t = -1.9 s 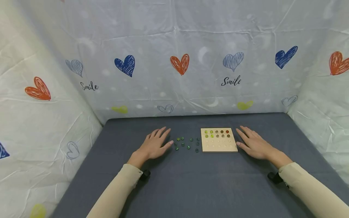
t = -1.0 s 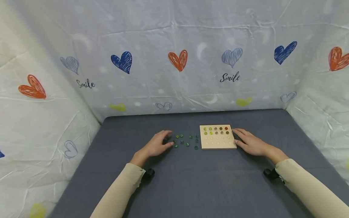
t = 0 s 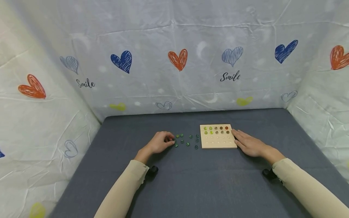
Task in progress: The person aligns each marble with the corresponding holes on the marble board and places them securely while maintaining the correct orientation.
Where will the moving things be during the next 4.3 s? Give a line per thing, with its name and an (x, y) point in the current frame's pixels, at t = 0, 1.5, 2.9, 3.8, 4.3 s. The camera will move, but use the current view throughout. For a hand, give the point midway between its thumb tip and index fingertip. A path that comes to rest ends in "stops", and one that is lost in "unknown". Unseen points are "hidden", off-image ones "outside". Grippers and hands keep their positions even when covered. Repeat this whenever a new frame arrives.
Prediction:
green glass marble: (175, 141) (175, 138) (188, 137) (200, 137) (209, 137)
left hand: (165, 139) (165, 138) (178, 136) (191, 137) (199, 137)

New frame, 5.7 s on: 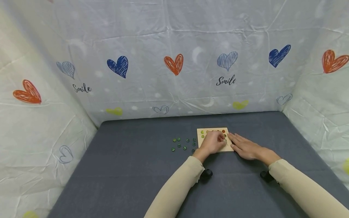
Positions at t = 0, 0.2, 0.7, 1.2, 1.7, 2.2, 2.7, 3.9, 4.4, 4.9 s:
left hand: (214, 139) (214, 139) (213, 139) (212, 140) (204, 140) (191, 138) (175, 137) (165, 139) stops

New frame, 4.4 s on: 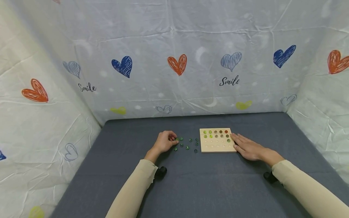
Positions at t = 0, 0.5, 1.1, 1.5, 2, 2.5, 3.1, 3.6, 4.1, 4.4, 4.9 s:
yellow-green glass marble: (177, 139) (177, 139) (177, 138) (180, 138) (187, 139) (191, 140) (198, 141) (204, 141) (211, 142) (214, 143) (222, 144)
left hand: (168, 139) (167, 139) (167, 138) (170, 139) (177, 139) (181, 139) (188, 140) (194, 141) (200, 142) (204, 143) (211, 143)

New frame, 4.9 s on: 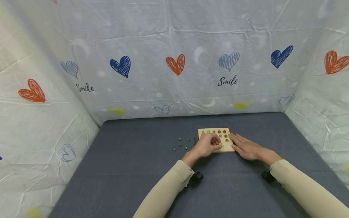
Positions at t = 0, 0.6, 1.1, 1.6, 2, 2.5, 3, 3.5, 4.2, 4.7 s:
yellow-green glass marble: (220, 144) (227, 145) stops
left hand: (210, 144) (215, 144) (216, 144) (214, 145) (211, 144) (197, 143) (176, 142) (167, 146) stops

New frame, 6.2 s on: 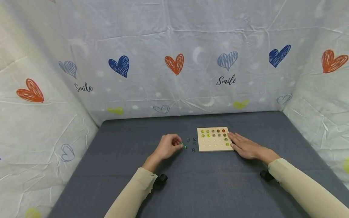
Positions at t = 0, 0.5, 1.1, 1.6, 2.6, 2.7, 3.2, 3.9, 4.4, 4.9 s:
green glass marble: (182, 144) (187, 142) (195, 141) (202, 142) (218, 140) stops
left hand: (172, 143) (178, 142) (186, 141) (193, 141) (207, 139) (208, 139) (208, 139) (207, 138) (200, 138) (188, 138)

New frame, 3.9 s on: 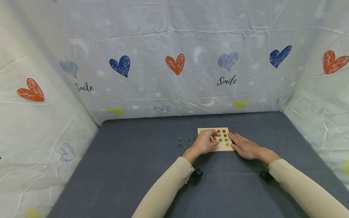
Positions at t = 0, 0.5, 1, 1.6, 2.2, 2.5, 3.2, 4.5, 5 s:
left hand: (207, 138) (201, 138) (189, 138) (173, 136) (168, 137) stops

